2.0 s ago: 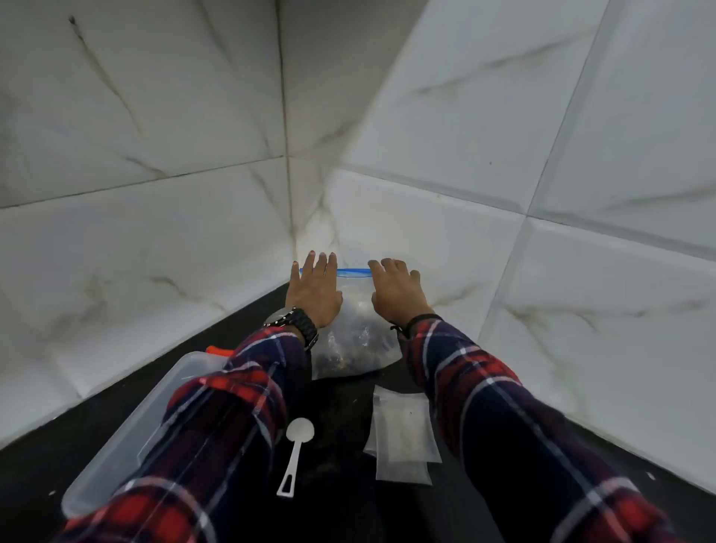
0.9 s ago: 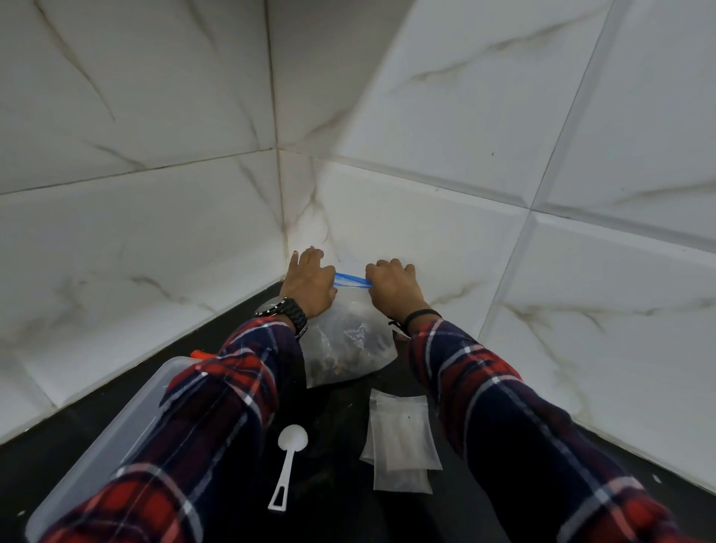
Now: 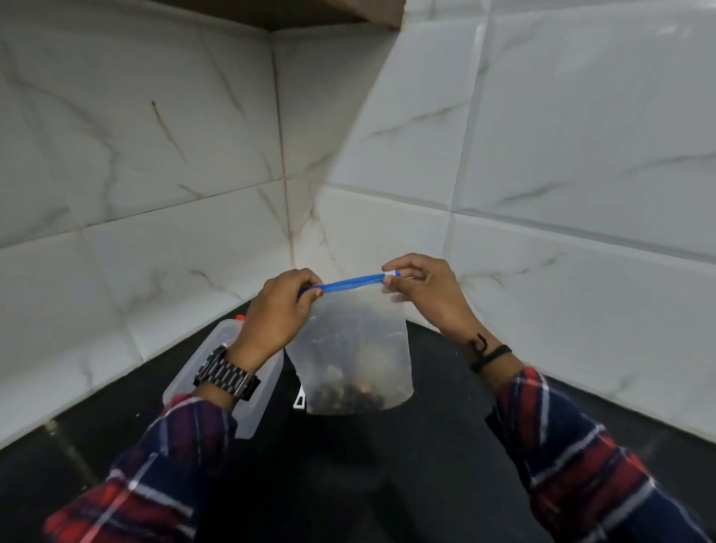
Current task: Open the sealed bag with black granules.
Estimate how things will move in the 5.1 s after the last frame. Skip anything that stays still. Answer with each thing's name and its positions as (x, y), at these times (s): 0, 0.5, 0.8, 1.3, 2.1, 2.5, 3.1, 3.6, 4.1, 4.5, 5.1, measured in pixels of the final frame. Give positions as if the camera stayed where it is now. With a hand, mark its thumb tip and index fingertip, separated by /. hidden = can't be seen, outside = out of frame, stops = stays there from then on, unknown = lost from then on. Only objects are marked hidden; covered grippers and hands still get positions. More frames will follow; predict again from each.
clear zip bag with blue seal and dark granules: (352, 348) (358, 474) (380, 485) (373, 481) (376, 474) (378, 473) (399, 464) (411, 477) (406, 461) (408, 466) (407, 467)
left hand: (318, 287)/(323, 290) (335, 385)/(345, 375) (417, 390)/(428, 374) (409, 392)/(412, 393) (328, 379)/(330, 378) (320, 390)/(319, 392) (390, 456)/(395, 417) (404, 377)/(403, 393) (386, 389)/(404, 393) (386, 390)/(405, 391) (396, 437)/(396, 417)
right hand: (384, 280)/(383, 273) (406, 394)/(400, 387) (426, 394)/(419, 391) (428, 398)/(421, 399) (448, 391)/(443, 391) (447, 390)/(444, 391) (423, 364)/(439, 354) (405, 387)/(400, 396) (419, 394)/(402, 390) (426, 392)/(405, 397) (420, 424)/(414, 414)

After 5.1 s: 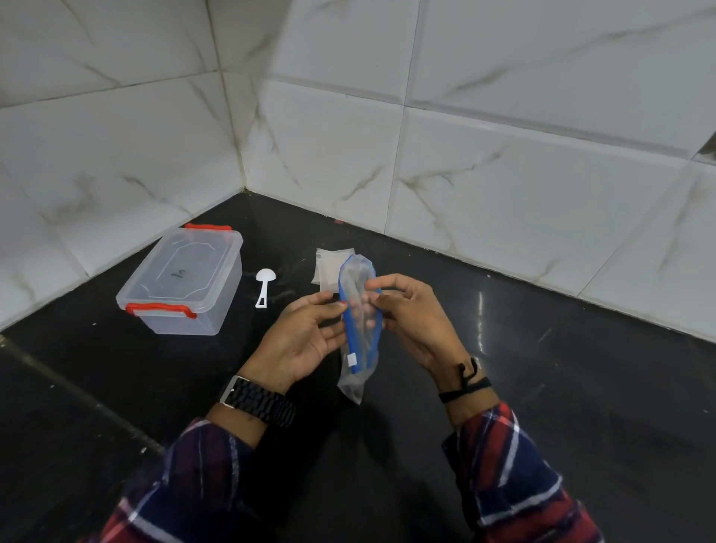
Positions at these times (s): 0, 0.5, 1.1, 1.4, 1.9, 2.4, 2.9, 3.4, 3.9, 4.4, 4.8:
clear zip bag with blue seal and dark granules: (359, 330) (363, 341) (363, 344) (364, 348) (359, 356) (357, 356) (354, 357) (360, 363) (363, 360) (356, 361) (351, 350)
left hand: (349, 308)/(349, 293) (354, 314)/(350, 305) (358, 340)/(358, 307) (347, 342)/(341, 320) (344, 357)/(347, 327) (332, 365)/(348, 346) (322, 340)/(331, 332) (328, 340)/(337, 343) (343, 317)/(339, 316) (324, 332)/(341, 306) (327, 323)/(324, 306)
right hand: (370, 296)/(365, 287) (384, 306)/(375, 291) (382, 332)/(370, 309) (386, 338)/(384, 309) (381, 347)/(372, 332) (379, 366)/(373, 337) (368, 339)/(377, 332) (384, 316)/(373, 326) (369, 307)/(380, 290) (388, 321)/(364, 301) (377, 311)/(364, 297)

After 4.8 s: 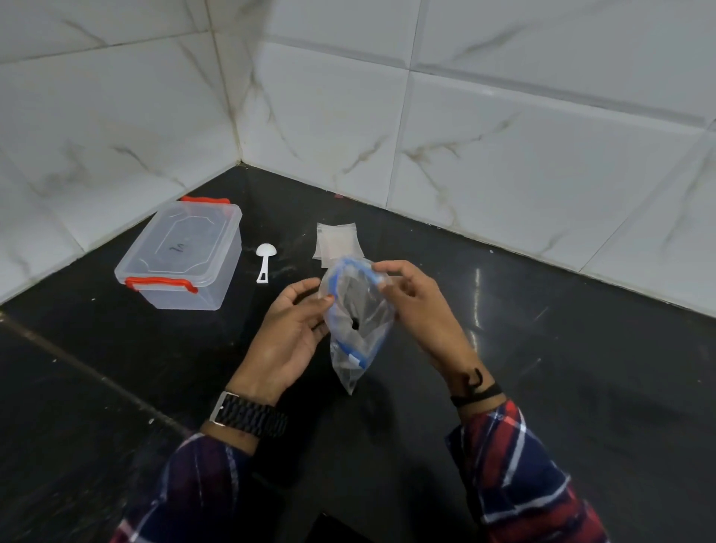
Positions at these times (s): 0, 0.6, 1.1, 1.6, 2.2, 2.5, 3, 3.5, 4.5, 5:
clear zip bag with blue seal and dark granules: (357, 322) (362, 320) (366, 322) (367, 323) (363, 329) (364, 328) (359, 322) (369, 320) (367, 333) (369, 348)
left hand: (332, 296)/(329, 279) (352, 324)/(351, 282) (340, 322)/(344, 284) (356, 342)/(364, 321) (356, 342)/(352, 307) (353, 339)/(343, 310) (353, 351)/(348, 319) (347, 354)/(332, 325) (324, 317)/(345, 319) (351, 298)/(355, 319)
right hand: (382, 284)/(370, 270) (378, 305)/(374, 278) (392, 318)/(377, 293) (382, 327)/(368, 312) (386, 331)/(380, 313) (387, 332)/(396, 316) (387, 331)/(379, 325) (390, 330)/(399, 314) (407, 315)/(382, 318) (389, 297)/(387, 320)

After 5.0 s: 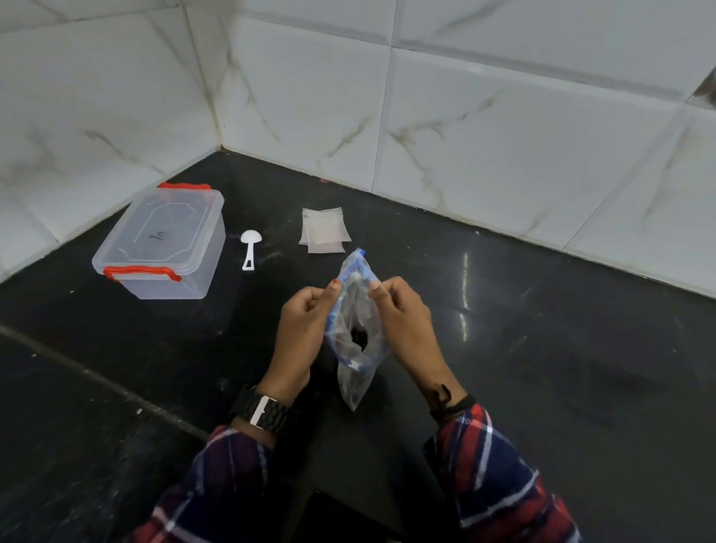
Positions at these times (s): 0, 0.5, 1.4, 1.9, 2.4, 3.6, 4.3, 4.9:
clear zip bag with blue seal and dark granules: (357, 329) (357, 334) (355, 327) (354, 331) (357, 329) (352, 313) (355, 315) (351, 310)
left hand: (337, 280)/(342, 301) (325, 282)/(344, 294) (332, 278)/(322, 277) (325, 313)/(335, 281) (331, 338)/(347, 287) (342, 333)/(332, 311) (344, 317)/(335, 312) (341, 336)/(337, 302)
right hand: (375, 277)/(374, 301) (385, 281)/(364, 300) (370, 274)/(377, 262) (377, 299)/(362, 282) (389, 313)/(368, 283) (373, 323)/(360, 306) (373, 324)/(360, 301) (374, 326)/(371, 295)

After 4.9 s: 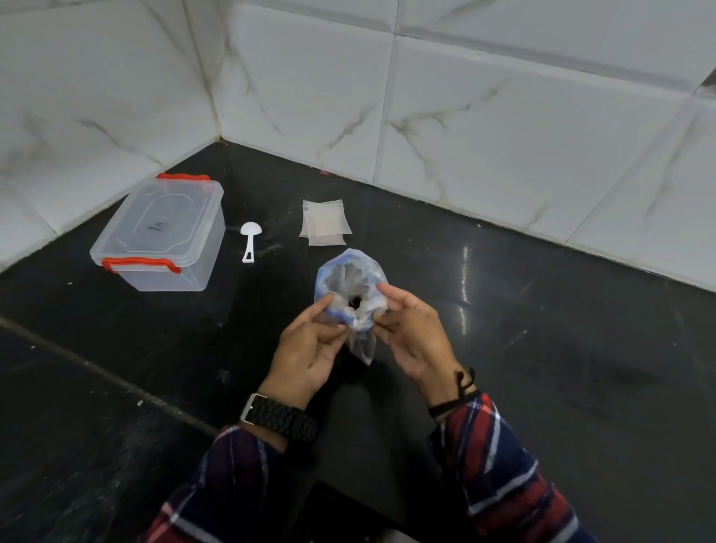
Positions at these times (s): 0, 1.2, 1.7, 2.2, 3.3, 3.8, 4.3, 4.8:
clear zip bag with blue seal and dark granules: (352, 302) (358, 328) (360, 338) (362, 339) (364, 326) (360, 334) stops
left hand: (343, 329)/(339, 295) (331, 293)/(347, 305) (331, 295)/(348, 309) (339, 311)/(355, 297) (362, 340)/(366, 279) (343, 287)/(344, 296) (338, 296)/(356, 300) (340, 291)/(354, 301)
right hand: (375, 319)/(373, 288) (375, 286)/(374, 308) (383, 287)/(367, 308) (381, 311)/(368, 313) (382, 315)/(368, 278) (371, 281)/(367, 286) (371, 296)/(358, 299) (369, 286)/(368, 307)

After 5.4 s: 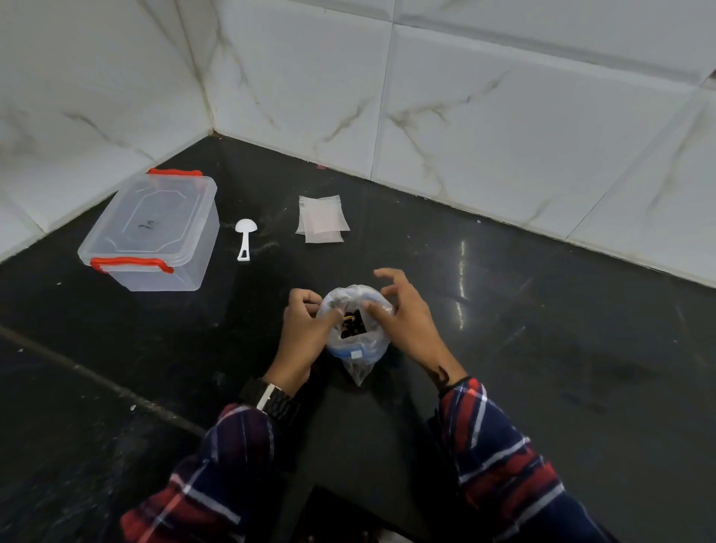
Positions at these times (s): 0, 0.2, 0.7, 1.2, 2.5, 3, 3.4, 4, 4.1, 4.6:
left hand: (339, 308)/(325, 299) (337, 317)/(346, 312) (358, 341)/(343, 287) (360, 328)/(348, 299) (332, 305)/(328, 300) (331, 304)/(353, 307) (343, 301)/(349, 322) (353, 305)/(338, 301) (355, 324)/(355, 316) (356, 346)/(347, 301)
right hand: (366, 299)/(371, 274) (378, 307)/(366, 303) (377, 322)/(362, 285) (371, 312)/(363, 293) (379, 297)/(375, 306) (386, 293)/(371, 299) (377, 291)/(368, 312) (364, 299)/(379, 272) (367, 313)/(363, 294) (376, 331)/(364, 299)

